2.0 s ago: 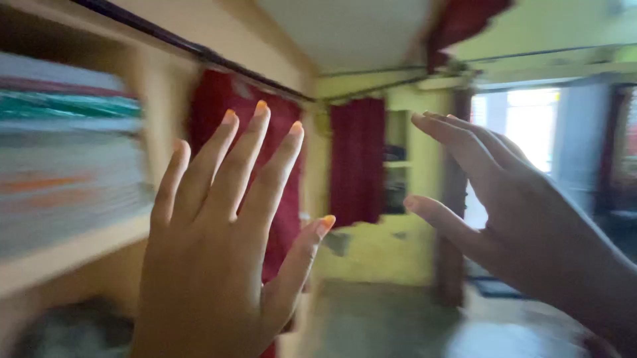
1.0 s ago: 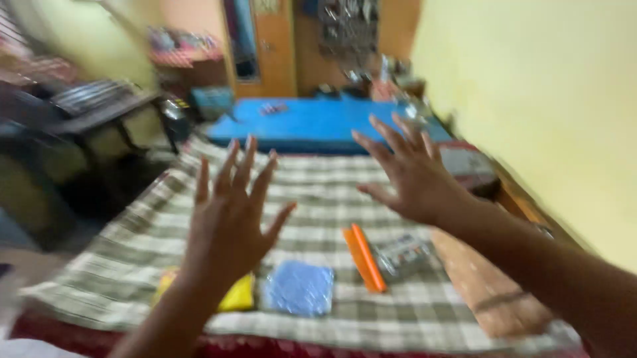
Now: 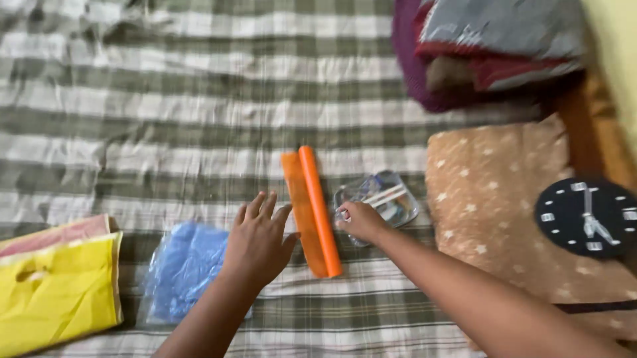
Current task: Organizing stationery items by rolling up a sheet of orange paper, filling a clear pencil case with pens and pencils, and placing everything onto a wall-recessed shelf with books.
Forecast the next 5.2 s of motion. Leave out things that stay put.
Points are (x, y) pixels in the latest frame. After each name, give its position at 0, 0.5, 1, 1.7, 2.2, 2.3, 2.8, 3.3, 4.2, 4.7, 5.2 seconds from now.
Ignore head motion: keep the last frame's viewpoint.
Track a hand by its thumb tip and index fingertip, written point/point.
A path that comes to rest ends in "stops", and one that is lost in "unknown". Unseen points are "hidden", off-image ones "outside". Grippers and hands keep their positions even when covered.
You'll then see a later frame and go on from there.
orange paper roll: (314, 212) (313, 219) (310, 180) (276, 190) (266, 190) (267, 191) (242, 190) (260, 196) (292, 189) (271, 188) (273, 204)
left hand: (297, 236)/(287, 204) (301, 255)/(297, 237) (261, 184)/(258, 204) (243, 188)/(251, 192) (216, 192)/(241, 185) (221, 179)/(248, 176) (213, 174)/(225, 168) (187, 172)/(80, 112) (223, 193)/(235, 169) (266, 191)/(283, 164) (301, 214)/(288, 179)
right hand: (338, 223)/(341, 211) (319, 240)/(333, 227) (319, 180)/(313, 187) (304, 219)/(312, 188) (305, 226)/(317, 196) (303, 230)/(315, 196) (315, 242)/(330, 223) (344, 220)/(356, 191) (372, 188)/(359, 162) (338, 196)/(323, 156) (329, 201)/(317, 161)

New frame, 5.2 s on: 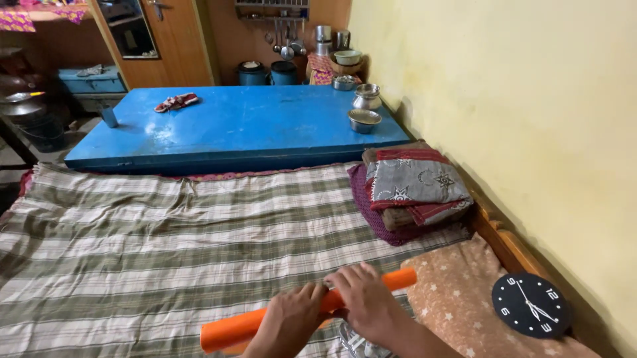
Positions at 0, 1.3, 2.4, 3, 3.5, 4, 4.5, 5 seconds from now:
orange paper roll: (311, 308) (311, 301) (313, 293) (325, 282) (327, 298) (302, 293) (281, 291) (316, 277)
left hand: (326, 316)/(315, 294) (318, 311)/(312, 292) (296, 313)/(280, 295) (240, 287)/(230, 291) (224, 314)/(215, 320) (332, 299)/(318, 282) (311, 296)/(297, 286) (246, 294)/(243, 285)
right hand: (342, 300)/(331, 278) (330, 321)/(331, 278) (368, 298)/(354, 274) (377, 282)/(364, 261) (378, 292)/(358, 274) (357, 280)/(349, 266) (338, 282)/(333, 259) (372, 280)/(364, 254)

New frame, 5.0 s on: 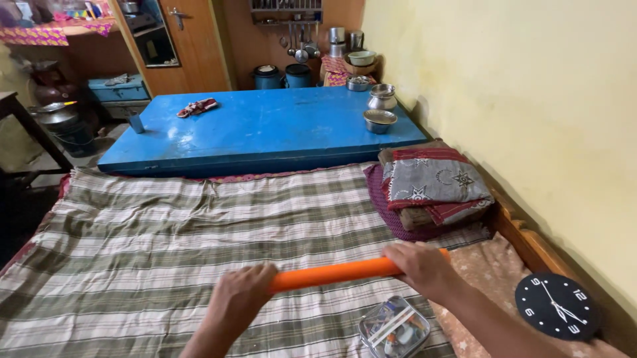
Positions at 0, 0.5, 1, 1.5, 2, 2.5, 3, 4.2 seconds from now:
orange paper roll: (336, 272) (318, 286) (284, 325) (266, 341) outside hidden hidden hidden
left hand: (270, 288)/(267, 279) (334, 302)/(323, 275) (297, 336)/(292, 303) (278, 355)/(268, 322) outside unknown
right hand: (392, 276)/(383, 250) (368, 277)/(360, 266) (330, 321)/(307, 289) (296, 339)/(282, 319) outside outside unknown

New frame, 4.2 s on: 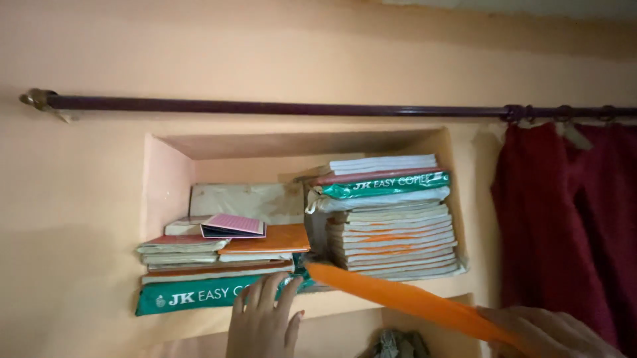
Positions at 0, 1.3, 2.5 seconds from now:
orange paper roll: (423, 304) (351, 214) (322, 208)
left hand: (300, 317)/(298, 274) (352, 250)/(334, 226) (330, 187)/(317, 179)
right hand: (502, 345)/(493, 308) (355, 216)/(354, 193) (322, 235)/(335, 230)

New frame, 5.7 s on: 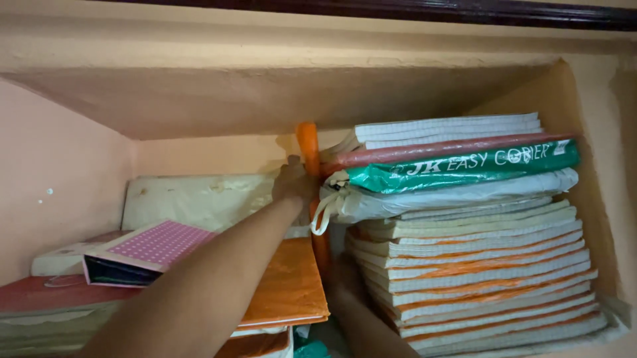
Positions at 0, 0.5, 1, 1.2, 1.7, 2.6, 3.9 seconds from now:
orange paper roll: (316, 204) (312, 202) (300, 206) (306, 199) (306, 199) (306, 199) hidden
left hand: (322, 175)/(300, 166) (314, 182)/(310, 168) (313, 179)/(305, 171) (324, 258)/(314, 241) (349, 293)/(315, 292) unknown

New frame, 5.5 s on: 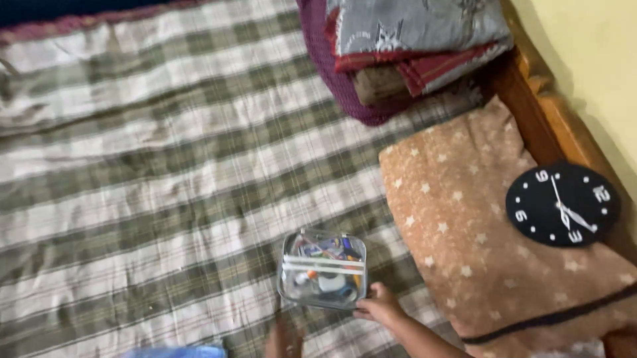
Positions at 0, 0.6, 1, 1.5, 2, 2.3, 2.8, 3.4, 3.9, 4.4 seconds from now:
clear zippered pencil case: (322, 270) (325, 274) (314, 282) (312, 277) (312, 262) (305, 268) (294, 289) (275, 290) stops
left hand: (292, 341)/(272, 329) (290, 249)/(291, 239) (282, 254)/(286, 247) (277, 269)/(284, 259) (343, 296)/(341, 298) (307, 304)/(309, 303) (295, 319)/(297, 317) (257, 313)/(258, 309) (317, 330)/(317, 328) (268, 283)/(266, 269)
right hand: (359, 298)/(366, 285) (358, 265)/(368, 235) (333, 254)/(316, 235) (302, 236)/(297, 233) (318, 212)/(317, 208) (314, 226)/(302, 216) (291, 285)/(287, 264) (293, 290)/(277, 262) (288, 269)/(289, 262) unknown

